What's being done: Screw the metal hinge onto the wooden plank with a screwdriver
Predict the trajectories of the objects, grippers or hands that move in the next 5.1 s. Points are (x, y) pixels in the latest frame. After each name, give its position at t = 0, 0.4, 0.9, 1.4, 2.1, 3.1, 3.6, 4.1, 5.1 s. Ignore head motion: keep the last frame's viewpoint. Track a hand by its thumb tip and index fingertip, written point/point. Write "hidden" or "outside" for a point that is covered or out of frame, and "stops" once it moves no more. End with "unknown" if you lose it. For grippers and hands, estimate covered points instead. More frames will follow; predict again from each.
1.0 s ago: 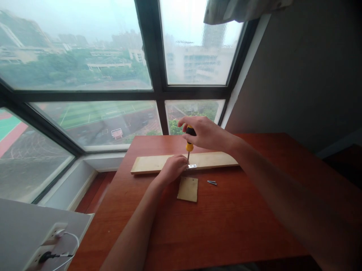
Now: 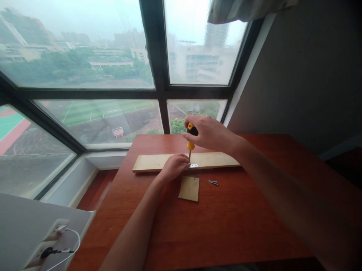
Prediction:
yellow and black screwdriver: (191, 143) (190, 143) (193, 143) (191, 143) (192, 143) (192, 142) (192, 142) (190, 142) (211, 138)
left hand: (189, 165)/(190, 168) (189, 165)/(190, 168) (190, 165)/(191, 167) (189, 165)/(191, 167) (189, 165)/(191, 166) (189, 165)/(191, 166) (189, 165)/(191, 165) (189, 165)/(191, 166) (187, 161)/(187, 161)
right hand: (186, 134)/(187, 130) (187, 136)/(186, 132) (186, 131)/(191, 129) (191, 138)/(184, 131) (188, 137)/(188, 133) (187, 132)/(187, 127) (186, 134)/(188, 127) (185, 134)/(187, 126) (221, 128)/(222, 124)

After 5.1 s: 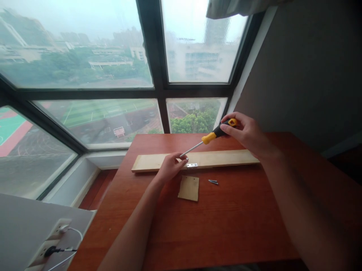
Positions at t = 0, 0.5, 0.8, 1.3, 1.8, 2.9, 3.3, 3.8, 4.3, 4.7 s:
yellow and black screwdriver: (210, 137) (216, 153) (218, 154) (219, 153) (227, 145) (211, 144) (210, 144) (202, 144) stops
left hand: (187, 160)/(187, 160) (209, 179)/(212, 180) (214, 182)/(214, 184) (206, 173)/(207, 173) (189, 164)/(190, 159) (188, 170)/(186, 157) stops
right hand: (221, 127)/(222, 123) (230, 153)/(224, 153) (231, 156)/(226, 155) (233, 156)/(228, 155) (243, 142)/(241, 141) (215, 130)/(217, 131) (211, 130)/(215, 132) (193, 130)/(207, 129) (190, 130)/(206, 130) (195, 129)/(206, 129)

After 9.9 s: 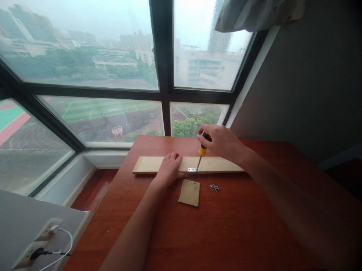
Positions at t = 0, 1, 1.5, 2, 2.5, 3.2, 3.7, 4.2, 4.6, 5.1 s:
right hand: (199, 137)/(201, 136) (202, 140)/(199, 134) (203, 141)/(199, 133) (203, 140)/(200, 135) (201, 139)/(198, 135) (201, 136)/(200, 130) (201, 137)/(202, 124) (203, 139)/(202, 125) (203, 139)/(202, 124) (204, 141)/(200, 126)

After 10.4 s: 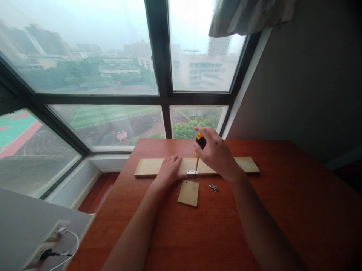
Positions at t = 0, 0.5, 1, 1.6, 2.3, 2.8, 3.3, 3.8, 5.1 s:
left hand: (186, 176)/(183, 161) (186, 176)/(184, 161) (186, 176)/(183, 161) (186, 176)/(183, 161) (188, 176)/(184, 162) (188, 176)/(183, 162) (191, 173)/(188, 157) (195, 171)/(197, 172) (195, 172)/(196, 171)

